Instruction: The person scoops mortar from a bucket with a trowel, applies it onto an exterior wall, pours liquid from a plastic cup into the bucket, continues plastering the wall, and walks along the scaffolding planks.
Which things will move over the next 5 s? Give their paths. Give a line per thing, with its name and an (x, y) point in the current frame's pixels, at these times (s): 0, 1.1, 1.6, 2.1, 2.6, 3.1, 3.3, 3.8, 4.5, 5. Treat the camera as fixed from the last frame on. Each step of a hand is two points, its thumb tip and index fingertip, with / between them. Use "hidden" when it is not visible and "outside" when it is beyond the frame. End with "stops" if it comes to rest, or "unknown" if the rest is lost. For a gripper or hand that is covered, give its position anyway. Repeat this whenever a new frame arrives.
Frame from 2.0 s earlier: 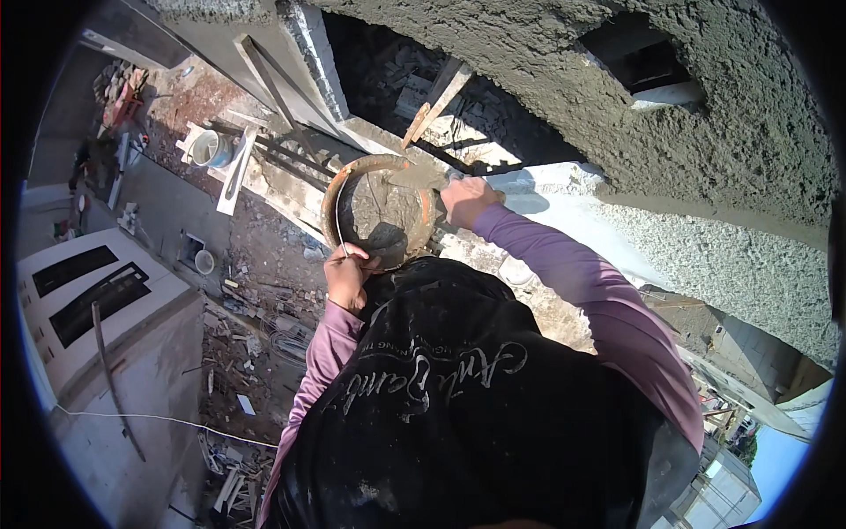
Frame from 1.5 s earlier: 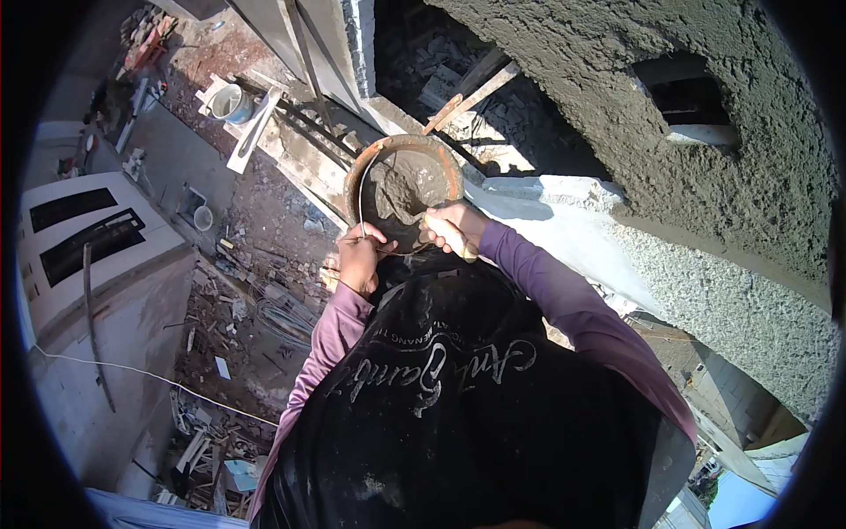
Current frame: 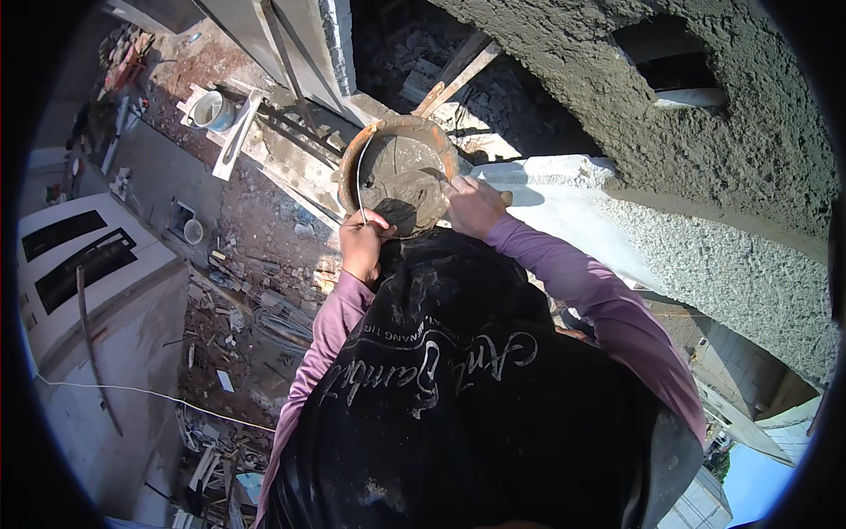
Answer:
orange mortar bucket with wire handle: (399, 177) (398, 180) (398, 186) (404, 178) (374, 192) (387, 177) (402, 170) (375, 190) (393, 171) (368, 184)
wooden-handled steel trowel: (440, 186) (438, 190) (660, 111) (425, 193) (417, 172) (503, 135) (422, 175) (403, 167) (429, 160) (393, 164)
left hand: (377, 221)/(382, 221) (376, 227)/(382, 229) (372, 233)/(385, 237) (380, 218)/(389, 222) (361, 235)/(367, 235) (367, 223)/(376, 232) (375, 211)/(383, 217) (359, 229)/(365, 232) (363, 216)/(376, 219) (351, 229)/(356, 229)
right hand: (456, 200)/(452, 186) (480, 195)/(486, 178) (662, 137)/(662, 148) (440, 197)/(448, 191) (460, 160)/(463, 158) (531, 156)/(538, 151) (439, 189)/(446, 181) (436, 169)/(442, 157) (441, 181)/(447, 172) (423, 170)/(429, 149)

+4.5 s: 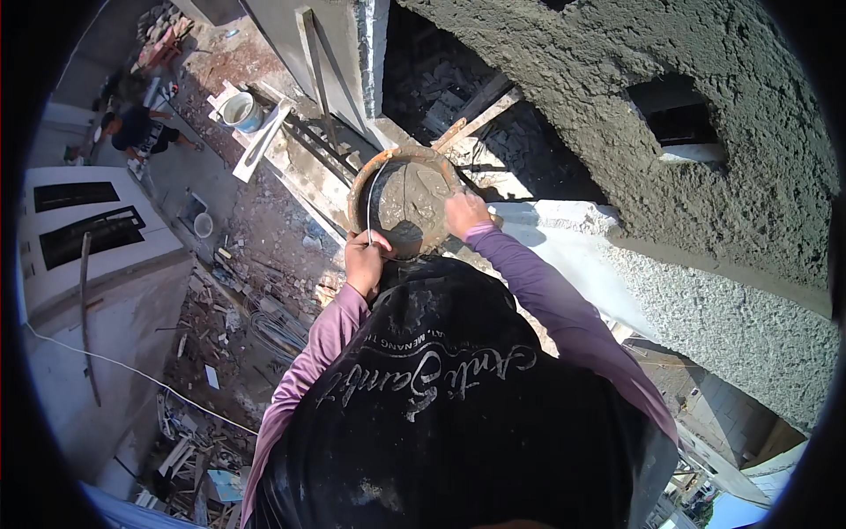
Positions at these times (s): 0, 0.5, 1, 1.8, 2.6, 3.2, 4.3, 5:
orange mortar bucket with wire handle: (406, 202) (382, 212) (378, 213) (378, 229) (404, 207) (387, 209) (393, 218) (406, 210)
wooden-handled steel trowel: (440, 194) (407, 198) (503, 115) (398, 189) (438, 194) (471, 170) (481, 218) (473, 196)
left hand: (374, 242)/(386, 245) (361, 252)/(366, 253) (357, 260)/(367, 261) (359, 251)/(363, 249) (372, 246)/(379, 250) (363, 255)/(369, 256) (374, 248)/(380, 253) (379, 250)/(387, 257)
right hand: (449, 216)/(456, 208) (434, 206)/(441, 186) (516, 128)/(522, 136) (433, 198)/(438, 178) (451, 219)/(461, 216) (517, 163)/(514, 169) (533, 241)/(537, 222) (487, 221)/(496, 213)

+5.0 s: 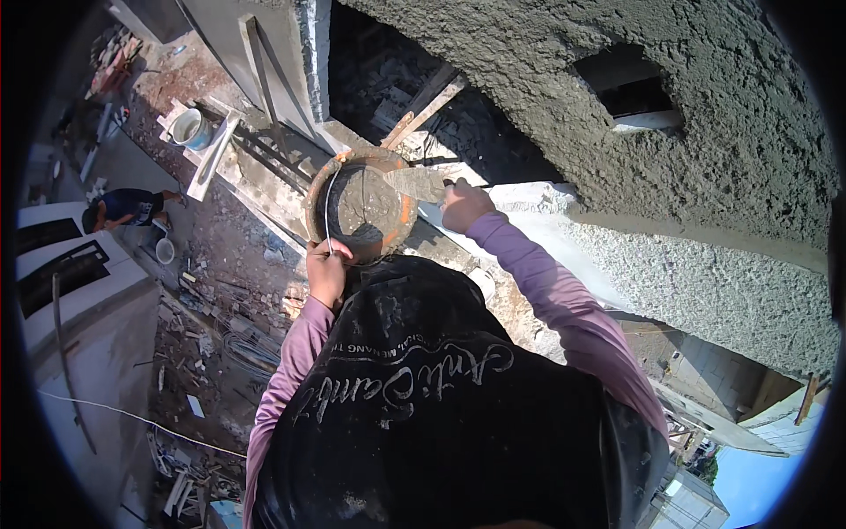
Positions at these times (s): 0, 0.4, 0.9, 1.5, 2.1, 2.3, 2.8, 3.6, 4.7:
orange mortar bucket with wire handle: (361, 206) (367, 201) (360, 201) (366, 202) (352, 207) (352, 204) (363, 198) (360, 204) (326, 220)
wooden-handled steel trowel: (428, 185) (400, 213) (550, 163) (453, 169) (439, 180) (518, 71) (407, 184) (607, 126) (354, 180)
left hand: (338, 249)/(347, 256) (342, 240)/(352, 247) (334, 241)/(342, 248) (341, 241)/(350, 245) (331, 244)/(339, 252) (331, 245)/(340, 251) (339, 240)/(346, 246) (335, 251)/(342, 255) (313, 260)/(321, 259)
right hand: (445, 209)/(453, 200) (422, 227)/(430, 216) (594, 154)/(597, 172) (478, 187)/(484, 177) (500, 191)/(503, 183) (566, 62)/(570, 84) (418, 208)/(421, 198) (652, 132)/(643, 141) (381, 181)/(387, 163)

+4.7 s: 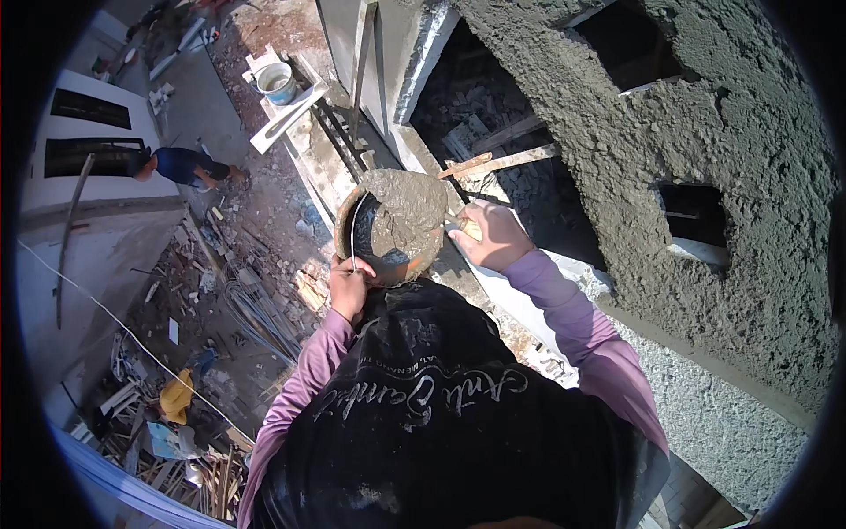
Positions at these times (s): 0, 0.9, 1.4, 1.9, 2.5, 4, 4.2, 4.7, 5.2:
orange mortar bucket with wire handle: (386, 238) (373, 178) (332, 189) (310, 173) (333, 138) (300, 151) (295, 168) (341, 150) (306, 172)
wooden-handled steel trowel: (431, 217) (401, 184) (368, 149) (484, 129) (365, 133) (405, 14) (517, 5) (372, 161) (371, 67)
left hand: (360, 269)/(369, 272) (345, 205)/(352, 208) (308, 214)/(311, 205) (290, 198)/(294, 195) (302, 174)/(305, 167) (281, 179)/(285, 181) (280, 196)/(284, 198) (309, 181)/(312, 182) (284, 200)/(287, 195)
right hand: (455, 227)/(466, 212) (408, 200)/(419, 198) (421, 142)/(429, 141) (504, 149)/(514, 154) (390, 138)/(402, 133) (430, 9)/(433, 21) (512, 26)/(513, 38) (375, 176)/(381, 174) (420, 48)/(427, 62)

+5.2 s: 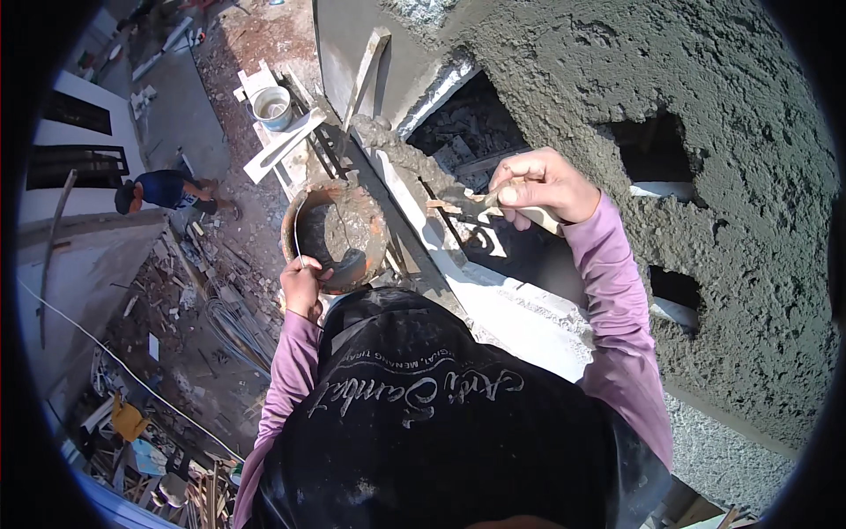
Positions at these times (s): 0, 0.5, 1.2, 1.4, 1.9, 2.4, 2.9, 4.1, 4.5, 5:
orange mortar bucket with wire handle: (334, 238) (330, 240) (384, 229) (355, 241) (315, 257) (378, 232) (408, 214) (340, 248) (426, 243) (437, 249)
wooden-handled steel trowel: (449, 188) (489, 201) (442, 235) (478, 241) (733, 181) (410, 220) (422, 240) (692, 183) (460, 238) (451, 265)
left hand: (312, 265)/(316, 262) (306, 262)/(312, 263) (352, 252)/(357, 248) (334, 256)/(333, 250) (295, 270)/(299, 267) (356, 258)/(357, 257) (386, 233)/(391, 232) (319, 266)/(324, 264) (395, 257)/(402, 257) (407, 261)/(413, 261)
right hand: (505, 186)/(503, 193) (513, 234)/(520, 228) (465, 257)/(474, 245) (527, 268)/(533, 247) (729, 206)/(716, 207) (420, 252)/(420, 246) (427, 255)/(431, 248) (706, 222)/(707, 223) (463, 267)/(467, 259) (456, 277)/(461, 271)

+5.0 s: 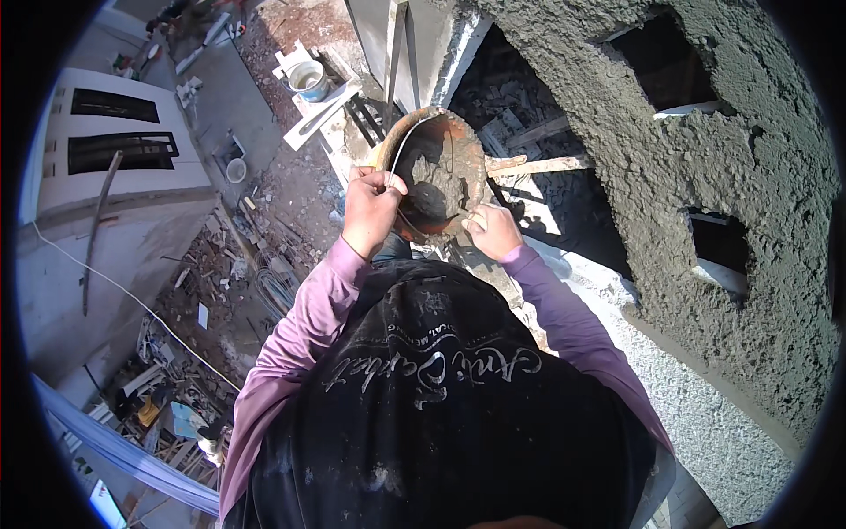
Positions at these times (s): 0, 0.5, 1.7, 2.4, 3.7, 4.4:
orange mortar bucket with wire handle: (430, 176) (364, 172) (344, 80) (281, 164) (307, 127) (268, 179)
wooden-handled steel trowel: (460, 205) (424, 130) (404, 111) outside (347, 17) (469, 6)
left hand: (399, 188)/(404, 188) (338, 195)/(340, 191) (318, 104)/(323, 102) (265, 181)/(266, 179) (278, 149)/(281, 146) (244, 199)/(246, 200)
right hand: (464, 216)/(472, 212) (459, 150)/(463, 133) (423, 125)/(429, 119) outside (386, 19)/(404, 17) (474, 23)/(487, 27)

